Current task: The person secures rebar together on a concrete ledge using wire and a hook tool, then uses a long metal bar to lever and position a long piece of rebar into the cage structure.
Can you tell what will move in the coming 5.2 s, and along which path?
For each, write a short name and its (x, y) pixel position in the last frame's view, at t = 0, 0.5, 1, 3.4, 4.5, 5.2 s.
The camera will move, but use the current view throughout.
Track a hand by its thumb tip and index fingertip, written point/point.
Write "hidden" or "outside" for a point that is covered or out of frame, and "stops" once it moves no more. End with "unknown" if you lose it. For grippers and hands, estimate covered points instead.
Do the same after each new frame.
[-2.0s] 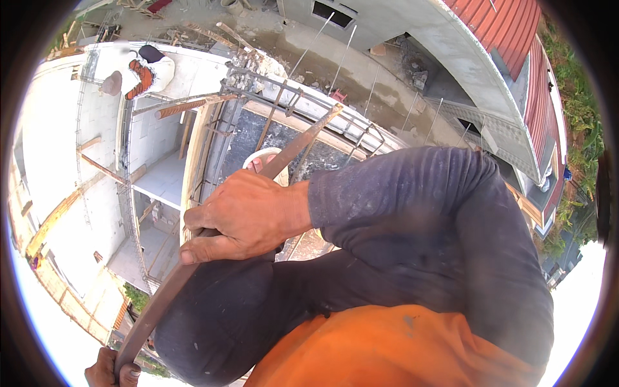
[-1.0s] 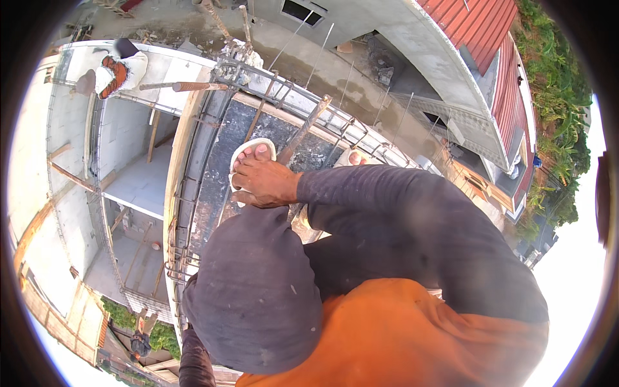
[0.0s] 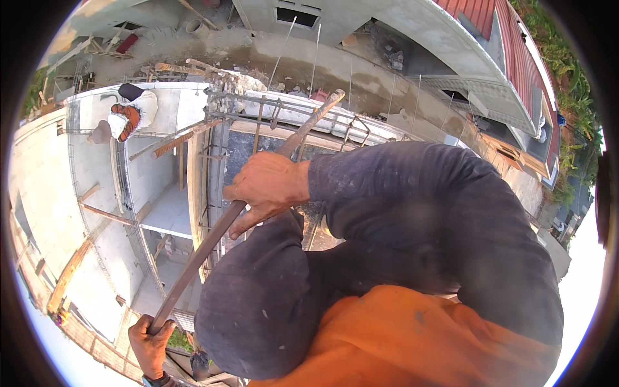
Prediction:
long metal pry bar: (242, 201) (180, 176) (185, 174) (373, 8) (366, 31) (343, 33)
right hand: (235, 224)/(247, 199) (178, 187)/(181, 170) (181, 190)/(188, 172) unknown

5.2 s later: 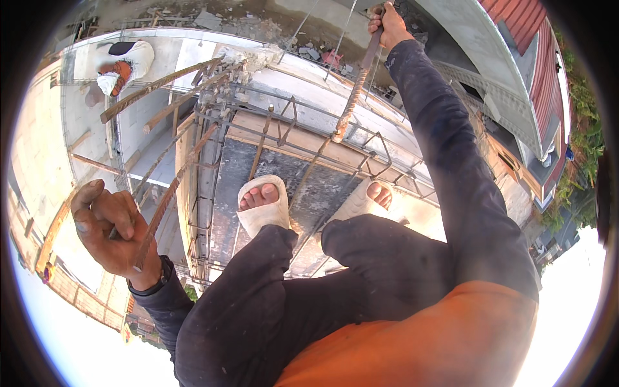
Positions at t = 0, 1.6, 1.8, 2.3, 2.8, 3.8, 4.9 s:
long metal pry bar: (383, 19) (377, 11) (385, 8) (395, 6) (391, 36) (554, 203) (516, 182)
left hand: (77, 222)/(96, 179) (76, 219)/(109, 185) (79, 196)/(116, 181) (82, 202)/(121, 193) (79, 221)/(108, 202) (333, 149)/(313, 119) (317, 153)/(324, 104)
right hand: (387, 3)/(376, 12) outside outside outside outside (560, 174)/(540, 184) (506, 153)/(493, 179)

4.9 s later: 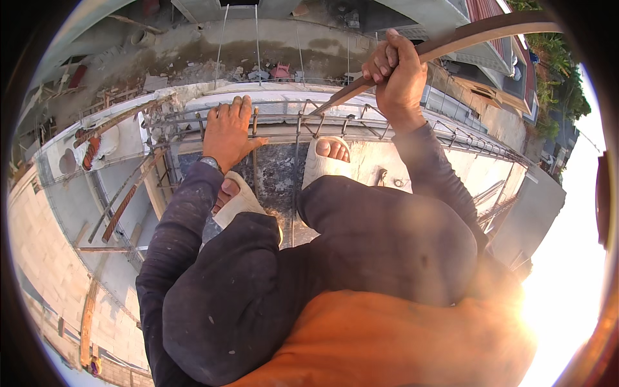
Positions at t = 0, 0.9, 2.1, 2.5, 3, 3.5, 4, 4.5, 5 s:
long metal pry bar: (426, 50) (460, 38) (405, 180) (464, 251) (451, 256) (435, 258) (414, 227) (424, 211) (421, 210)
left hand: (260, 140)/(245, 97) (260, 141)/(250, 96) (257, 139)/(244, 108) (255, 137)/(241, 104) (256, 138)/(238, 104) (256, 138)/(238, 106) (254, 138)/(237, 107) (256, 140)/(239, 108) (255, 141)/(237, 113)
right hand: (395, 32)/(402, 62) (516, 1)/outside (415, 234)/(415, 242) (470, 231)/(456, 235) (460, 239)/(439, 226) (442, 253)/(427, 246) (419, 206)/(402, 191) (428, 185)/(403, 177) (434, 195)/(407, 181)

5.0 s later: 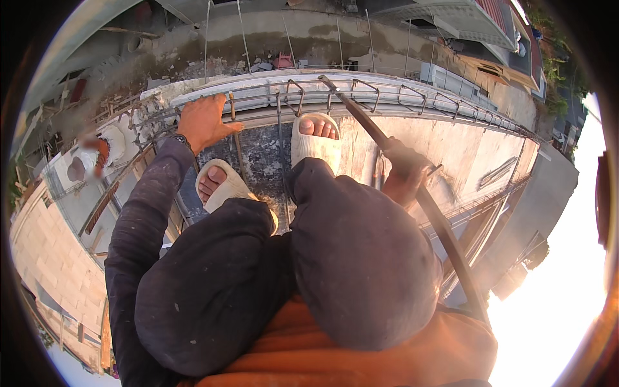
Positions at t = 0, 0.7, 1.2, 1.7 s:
long metal pry bar: (416, 184) (431, 179) (433, 171) (474, 219)
left hand: (239, 126)/(220, 101) (242, 124)/(223, 101) (240, 122)/(222, 100) (236, 126)/(227, 90)
right hand: (430, 167)/(399, 153) (435, 141)/(405, 153) (434, 129)/(412, 148) (511, 218)/(478, 219)

